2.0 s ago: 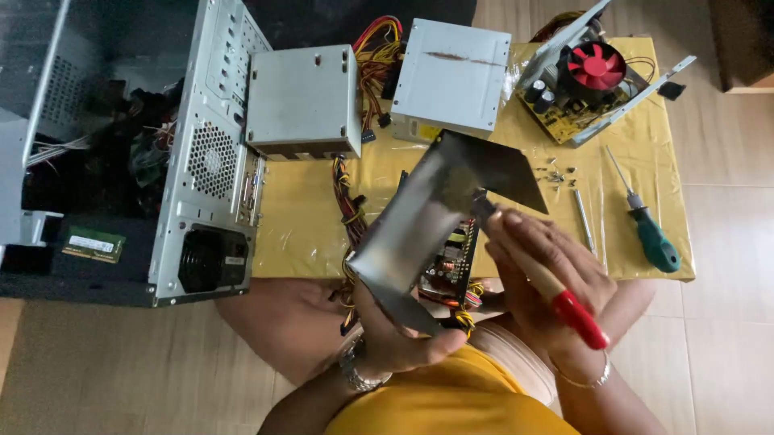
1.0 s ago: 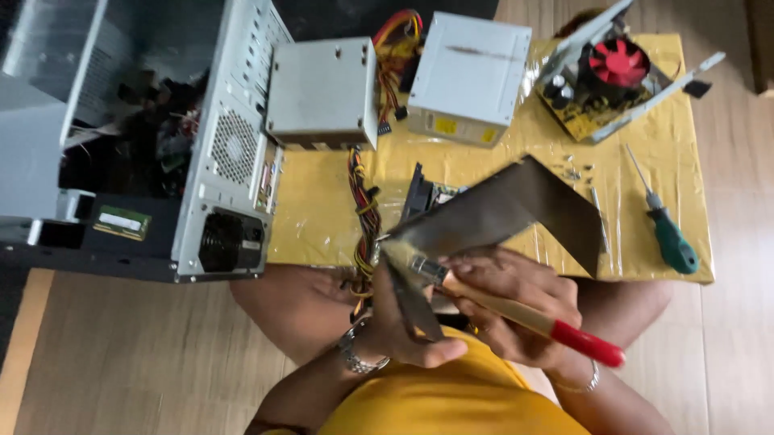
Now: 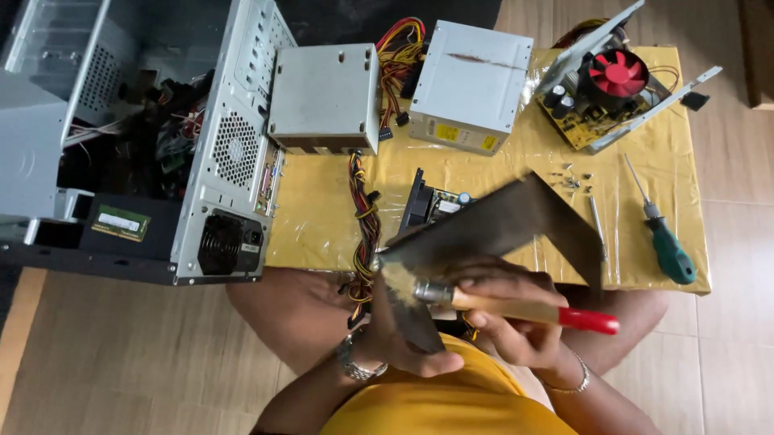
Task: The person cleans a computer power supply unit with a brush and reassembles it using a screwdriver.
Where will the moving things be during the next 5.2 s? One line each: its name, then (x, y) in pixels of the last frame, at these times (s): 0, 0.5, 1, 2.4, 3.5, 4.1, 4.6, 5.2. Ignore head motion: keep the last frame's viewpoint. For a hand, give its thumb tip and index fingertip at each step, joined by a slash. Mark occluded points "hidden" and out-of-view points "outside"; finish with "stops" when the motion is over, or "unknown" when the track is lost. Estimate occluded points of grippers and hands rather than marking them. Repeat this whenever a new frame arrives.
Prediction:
black metal power supply cover: (472, 230) (448, 219) (434, 214) (413, 215) (436, 222) (419, 244) (464, 229) (478, 247)
wooden paintbrush with red tip: (496, 307) (503, 315) (493, 298) (465, 322) (561, 237) (508, 247) (480, 340) (530, 316)
left hand: (450, 357)/(430, 236) (451, 347)/(396, 225) (449, 333)/(392, 232) (428, 333)/(381, 264) (473, 393)/(406, 238) (393, 225)/(367, 166) (396, 270)/(402, 175) (402, 275)/(410, 184)
right hand: (469, 319)/(465, 292) (480, 324)/(516, 296) (470, 294)/(461, 302) (453, 323)/(439, 305) (525, 235)/(539, 213) (479, 263)/(474, 264) (453, 340)/(445, 319) (498, 318)/(479, 289)

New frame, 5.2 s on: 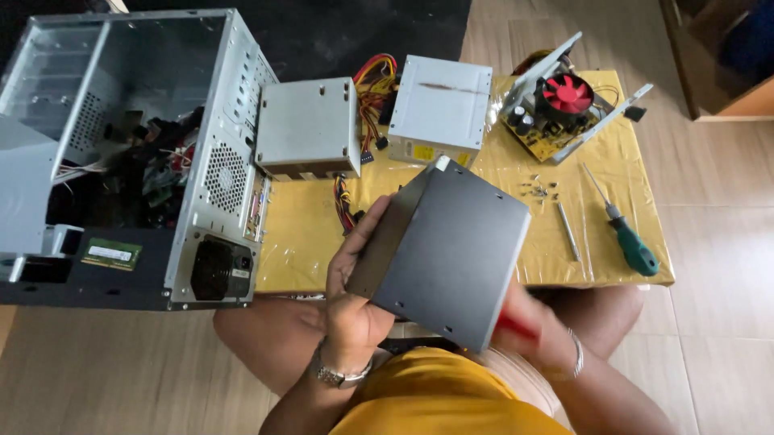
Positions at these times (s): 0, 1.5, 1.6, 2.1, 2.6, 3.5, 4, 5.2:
black metal power supply cover: (447, 251) (462, 60) (462, 57) (453, 55) (454, 59) (454, 95) (437, 126) (437, 126)
wooden paintbrush with red tip: (508, 324) (548, 257) (546, 258) (539, 257) (537, 259) (538, 259) (539, 258) (486, 247)
open black power supply with cables: (440, 246) (440, 246) (440, 246) (440, 246) (440, 246) (440, 246) (440, 246) (416, 249)
left hand: (381, 282)/(383, 202) (451, 95)/(429, 26) (453, 95)/(430, 23) (442, 93)/(436, 16) (442, 108)/(435, 12) (436, 134)/(429, 34) (433, 164)/(414, 82) (382, 258)/(367, 229)
right hand: (480, 330)/(458, 303) (530, 257)/(530, 249) (530, 258)/(529, 249) (524, 258)/(526, 248) (523, 257)/(523, 247) (521, 258)/(523, 245) (519, 256)/(521, 245) (497, 254)/(476, 239)

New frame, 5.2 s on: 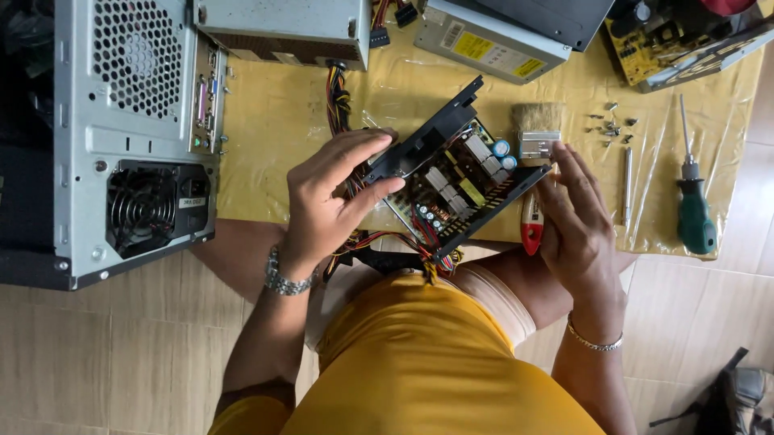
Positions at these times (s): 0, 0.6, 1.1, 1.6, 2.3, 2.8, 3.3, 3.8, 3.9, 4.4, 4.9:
wooden paintbrush with red tip: (535, 176) (547, 164) stops
open black power supply with cables: (453, 179) (465, 167) (459, 164) (448, 157) (448, 157) (448, 157) (448, 157) (448, 157) (448, 157) (454, 168) (454, 184)
green-handled screwdriver: (694, 210) (691, 207) (771, 225) (711, 257) (522, 293) (515, 307) (498, 306) (535, 311) (573, 301) (686, 219) (681, 217)
thin metal screwdriver shaft: (685, 126) (691, 126) outside (576, 201) (445, 281) (473, 296) (449, 301) (469, 285) (515, 259) (674, 161) (672, 160)
left hand: (402, 182)/(389, 138) (459, 268)/(404, 161) (429, 219)/(439, 214) (438, 209)/(432, 183) (485, 280)/(519, 260) (508, 309)/(526, 299) (486, 315)/(506, 308) (494, 302)/(503, 287) (480, 291)/(486, 271) (431, 211)/(433, 206) (438, 232)/(440, 235)
right hand: (554, 198)/(532, 170) (676, 202)/(705, 192) (761, 229)/outside (716, 268)/(771, 256) (530, 294)/(507, 282) (507, 316)/(492, 309) (498, 313)/(478, 295) (498, 312)/(505, 303) (537, 295)/(543, 285) (677, 196)/(680, 213) (666, 194)/(673, 211)

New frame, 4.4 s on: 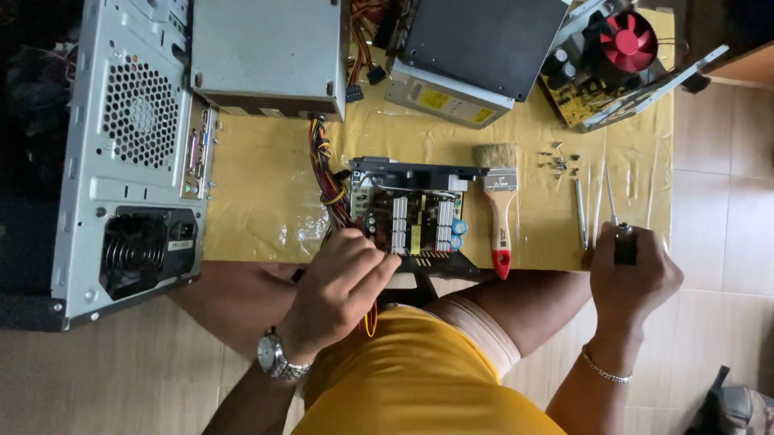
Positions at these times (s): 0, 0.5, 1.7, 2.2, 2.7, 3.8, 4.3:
wooden paintbrush with red tip: (499, 208) (499, 208) (499, 208) (499, 208) (499, 208) (529, 255) (493, 299)
open black power supply with cables: (414, 217) (415, 231) (406, 204) (397, 205) (395, 203) (413, 246) (437, 243)
green-handled screwdriver: (625, 245) (620, 244) (633, 219) stops
left hand: (395, 259)/(395, 255) (403, 277)/(404, 281) (402, 258)/(393, 230) (384, 257)/(376, 235) (389, 272)/(372, 225) (391, 262)/(390, 251) (420, 283)/(401, 232)
right hand: (616, 225)/(620, 240) (607, 223)/(614, 238) (723, 367)/(712, 324) unknown

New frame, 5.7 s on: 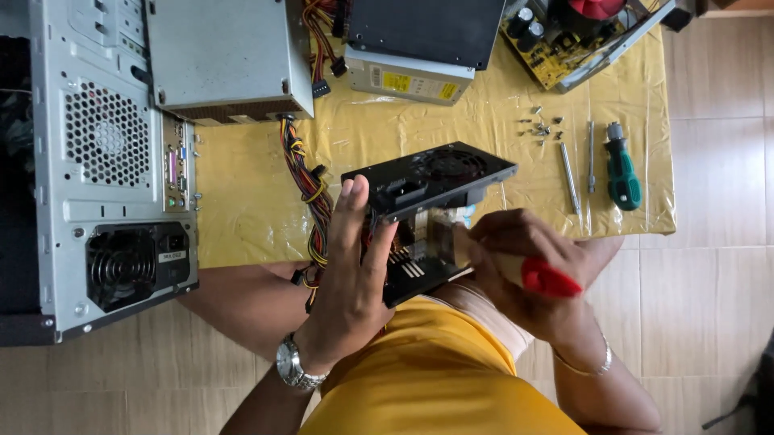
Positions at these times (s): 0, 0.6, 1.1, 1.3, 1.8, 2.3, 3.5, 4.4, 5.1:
wooden paintbrush with red tip: (496, 259) (460, 291) (463, 288) (458, 287) (493, 287) (477, 307) (481, 269) (538, 211) (530, 198)
open black power supply with cables: (423, 215) (428, 217) (436, 217) (436, 214) (444, 214) (452, 213) (423, 214) (413, 214) (417, 196)
left hand: (392, 255)/(397, 219) (408, 271)/(378, 216) (423, 270)/(358, 220) (409, 267)/(364, 226) (424, 259)/(378, 221) (429, 266)/(381, 220) (430, 266)/(359, 194) (397, 261)/(339, 184) (387, 254)/(347, 160)
right hand: (473, 254)/(489, 247) (446, 302)/(449, 282) (442, 288)/(448, 284) (441, 292)/(449, 278) (462, 281)/(469, 277) (446, 295)/(459, 290) (468, 283)/(474, 275) (520, 208)/(527, 205) (526, 189)/(524, 197)

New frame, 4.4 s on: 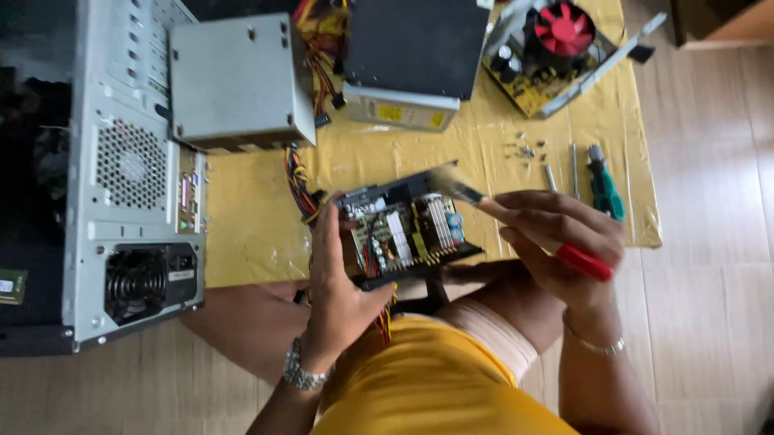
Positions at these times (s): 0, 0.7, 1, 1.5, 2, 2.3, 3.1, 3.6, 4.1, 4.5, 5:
wooden paintbrush with red tip: (518, 222) (513, 208) (528, 208) (504, 206) (518, 234) (455, 246) (426, 239) (380, 209) (404, 211) (476, 222) (457, 224)
open black power supply with cables: (403, 227) (406, 212) (408, 216) (406, 218) (415, 219) (418, 219) (417, 215) (399, 207) (405, 222) (422, 227) (421, 224)
left hand: (389, 273)/(333, 200) (380, 267)/(340, 178) (378, 267)/(343, 176) (401, 254)/(350, 172) (400, 257)/(358, 180) (382, 267)/(388, 202) (379, 270)/(379, 191) (376, 262)/(366, 185) (385, 270)/(370, 194) (390, 276)/(387, 208) (382, 272)/(392, 219)
right hand: (499, 219)/(504, 215) (505, 201)/(503, 209) (504, 198)/(507, 196) (489, 197)/(496, 206) (508, 238)/(507, 235) (456, 258)/(453, 248) (412, 245)/(415, 245) (369, 216)/(386, 226) (382, 210)/(395, 221) (454, 226)/(460, 230) (435, 224)/(451, 232)

